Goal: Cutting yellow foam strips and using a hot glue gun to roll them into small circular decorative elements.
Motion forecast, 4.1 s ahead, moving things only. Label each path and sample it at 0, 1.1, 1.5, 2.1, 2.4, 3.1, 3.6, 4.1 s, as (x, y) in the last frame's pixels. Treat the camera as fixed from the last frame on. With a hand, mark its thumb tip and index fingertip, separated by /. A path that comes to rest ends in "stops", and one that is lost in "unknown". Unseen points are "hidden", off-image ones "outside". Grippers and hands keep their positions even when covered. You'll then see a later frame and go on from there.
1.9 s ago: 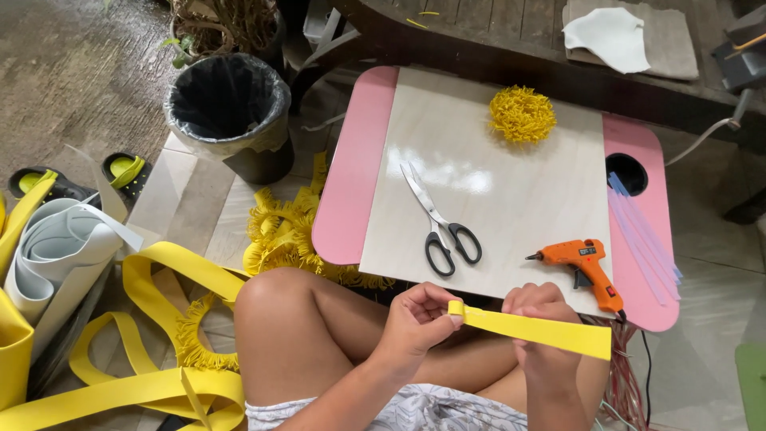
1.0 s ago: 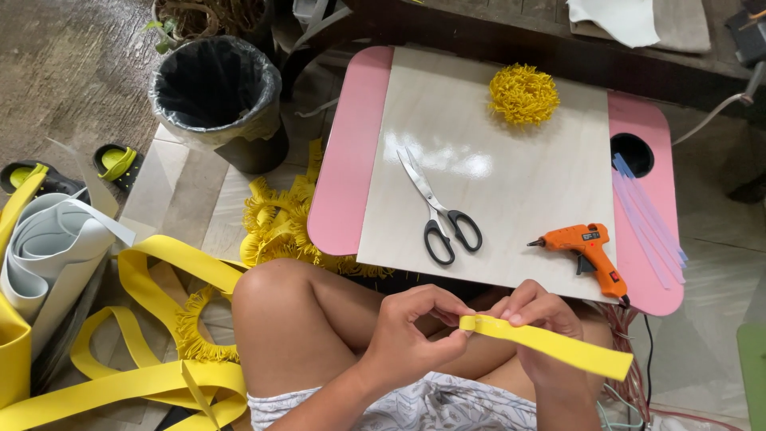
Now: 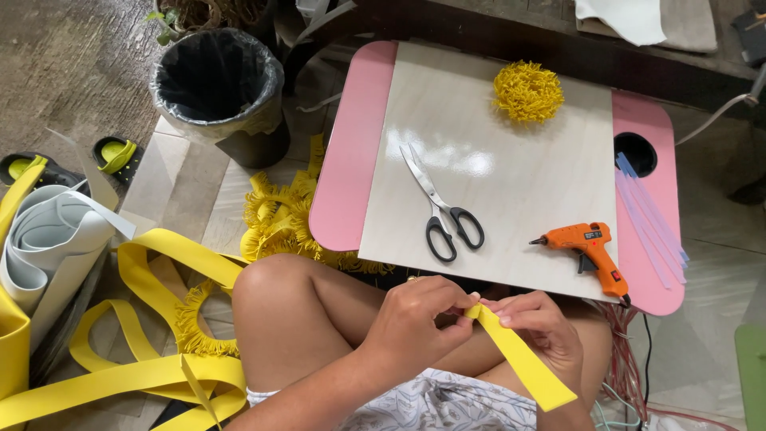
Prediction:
short yellow foam strip: (518, 353) (489, 364) (469, 350) (465, 341) (513, 338) (548, 285) (519, 273) (463, 255)
left hand: (466, 317)/(468, 307) (469, 307)/(477, 298) (474, 307)/(481, 298) (473, 305)/(481, 297) (472, 304)/(495, 283) (493, 316)/(499, 293) (478, 304)/(478, 282) (465, 298)/(473, 284)
right hand: (499, 335)/(506, 325) (484, 330)/(492, 324) (487, 327)/(488, 322) (484, 328)/(489, 313) (483, 328)/(496, 303) (514, 316)/(517, 304) (522, 317)/(524, 308) (484, 309)/(487, 288)

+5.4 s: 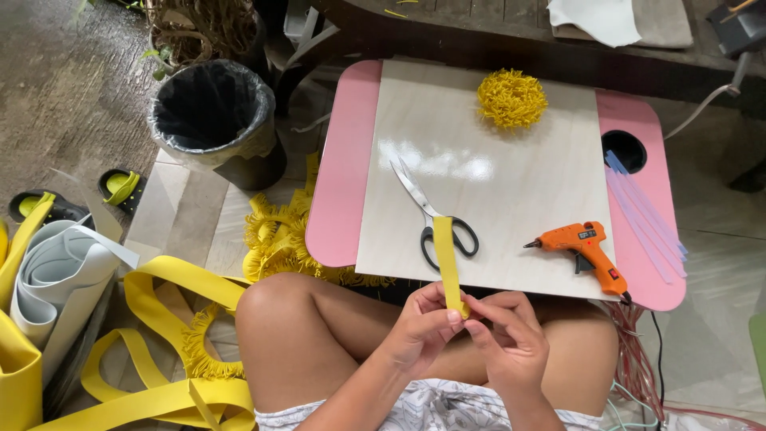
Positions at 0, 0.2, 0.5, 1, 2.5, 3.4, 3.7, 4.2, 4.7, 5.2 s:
short yellow foam strip: (449, 269) (463, 290) (501, 322) (516, 318) (456, 278) (519, 332) (522, 326) (514, 331) (512, 331) (509, 354)
left hand: (457, 317)/(460, 296) (464, 326)/(461, 306) (467, 330)/(474, 314) (474, 334)/(494, 312) (459, 315)/(462, 299) (478, 336)/(479, 314) (480, 330)/(488, 307) (476, 331)/(492, 308) (485, 344)/(499, 313) (473, 338)/(489, 326)
right hand: (465, 327)/(470, 302) (465, 329)/(475, 306) (479, 330)/(484, 319) (488, 333)/(497, 319) (469, 320)/(474, 305) (489, 334)/(500, 326) (495, 331)/(503, 320) (493, 334)/(500, 322) (493, 338)/(508, 324) (492, 349)/(493, 337)

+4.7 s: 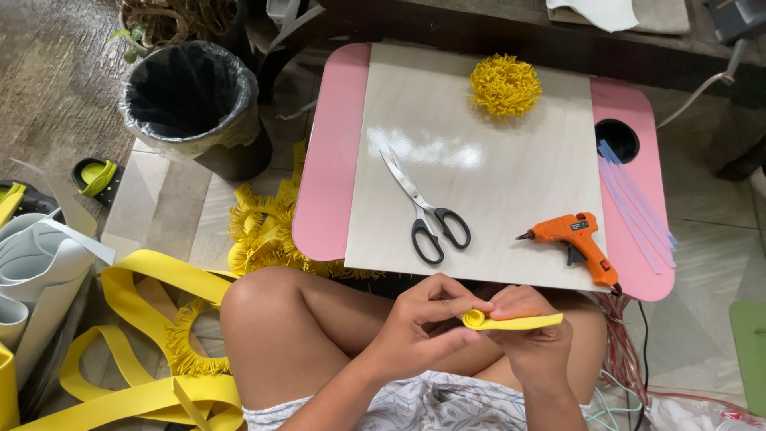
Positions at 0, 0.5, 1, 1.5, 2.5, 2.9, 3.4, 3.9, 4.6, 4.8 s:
short yellow foam strip: (503, 323) (500, 347) (492, 359) (491, 347) (490, 348) (475, 350) (494, 304) (487, 299) (469, 338) (479, 310)
left hand: (476, 337)/(490, 306) (464, 332)/(480, 319) (464, 352)/(466, 312) (466, 335)/(477, 293) (468, 344)/(476, 302) (456, 356)/(470, 310) (481, 303)/(486, 261) (479, 297)/(478, 261) (456, 342)/(473, 304) (469, 291)/(481, 269)
right hand: (484, 330)/(499, 317) (483, 342)/(483, 330) (478, 365)/(479, 345) (472, 347)/(486, 345) (491, 347)/(489, 335) (481, 361)/(468, 338) (489, 314)/(489, 287) (492, 315)/(499, 303) (481, 338)/(455, 322) (488, 320)/(476, 296)

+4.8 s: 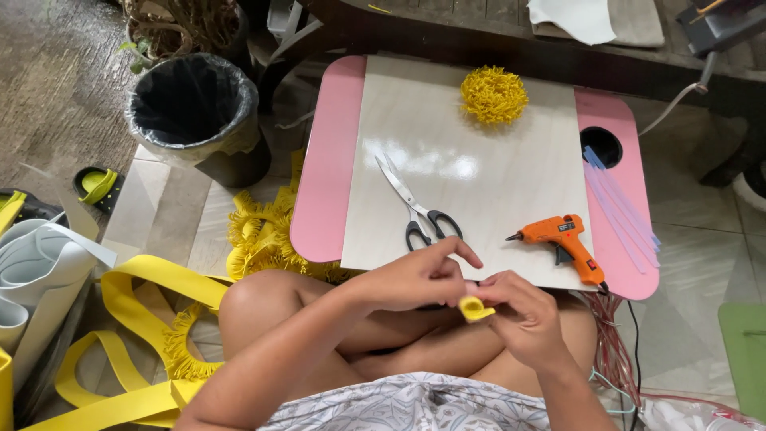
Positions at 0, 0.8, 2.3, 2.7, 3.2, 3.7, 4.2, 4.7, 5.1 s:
short yellow foam strip: (474, 309) (473, 309) (479, 304) (495, 307) (502, 283) (475, 312) (467, 313) (442, 290) (422, 276)
left hand: (464, 289)/(475, 270) (469, 322)/(474, 299) (464, 312)/(465, 294) (468, 310)/(477, 293) (461, 305)/(462, 294) (459, 317)/(455, 305) (464, 314)/(449, 303) (431, 302)/(436, 274) (415, 288)/(415, 268)
right hand: (483, 320)/(471, 297) (480, 306)/(491, 312) (472, 312)/(480, 295) (488, 319)/(495, 296) (518, 291)/(491, 280) (471, 321)/(471, 303) (476, 312)/(461, 299) (577, 253)/(607, 241) (579, 261)/(589, 248)

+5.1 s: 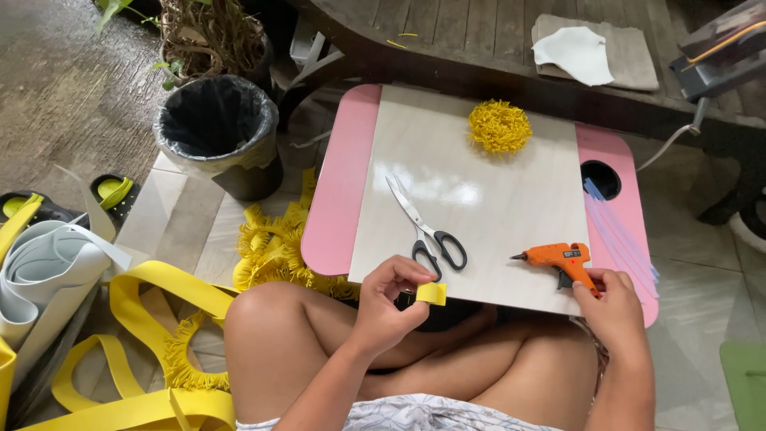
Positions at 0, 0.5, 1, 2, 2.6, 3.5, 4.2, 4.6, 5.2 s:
short yellow foam strip: (431, 293) (436, 291) (432, 289) (431, 287) (430, 286) (435, 303) outside outside (467, 270)
orange hot glue gun: (567, 261) (579, 302) (540, 322) (513, 311) (516, 306) (618, 347) outside outside (603, 323)
left hand: (423, 305)/(424, 286) (427, 305)/(431, 285) (427, 300)/(425, 284) (428, 297)/(424, 284) (425, 298)/(422, 285) (428, 320)/(421, 304) outside outside (460, 284)/(456, 268)
right hand: (579, 289)/(588, 277) (575, 321)/(574, 297) (526, 338)/(541, 315) (507, 330)/(511, 329) (510, 324)/(513, 318) (604, 364)/(600, 336) outside outside (587, 339)/(585, 316)

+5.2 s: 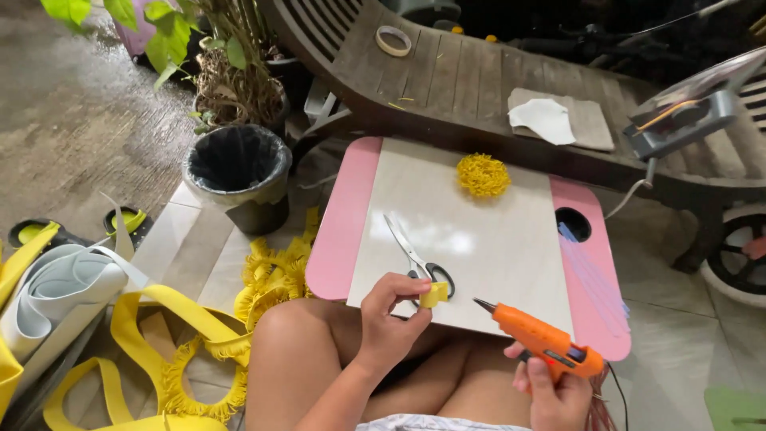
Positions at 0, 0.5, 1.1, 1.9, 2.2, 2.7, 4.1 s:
short yellow foam strip: (433, 293) (431, 294) (423, 290) (452, 315) (450, 320) (456, 318) (446, 247)
orange hot glue gun: (546, 344) (498, 332) (556, 273) (547, 273) stops
left hand: (428, 306)/(424, 291) (427, 304)/(424, 292) (419, 303)/(409, 285) (446, 331)/(436, 310) (445, 334)/(433, 314) (454, 330)/(445, 313) (446, 257)/(443, 251)
right hand: (537, 360)/(536, 340) (490, 350)/(502, 326) (554, 286)/(573, 299) (463, 331)/(459, 314) (463, 330)/(458, 319) (470, 333)/(470, 317) (448, 282)/(449, 246)

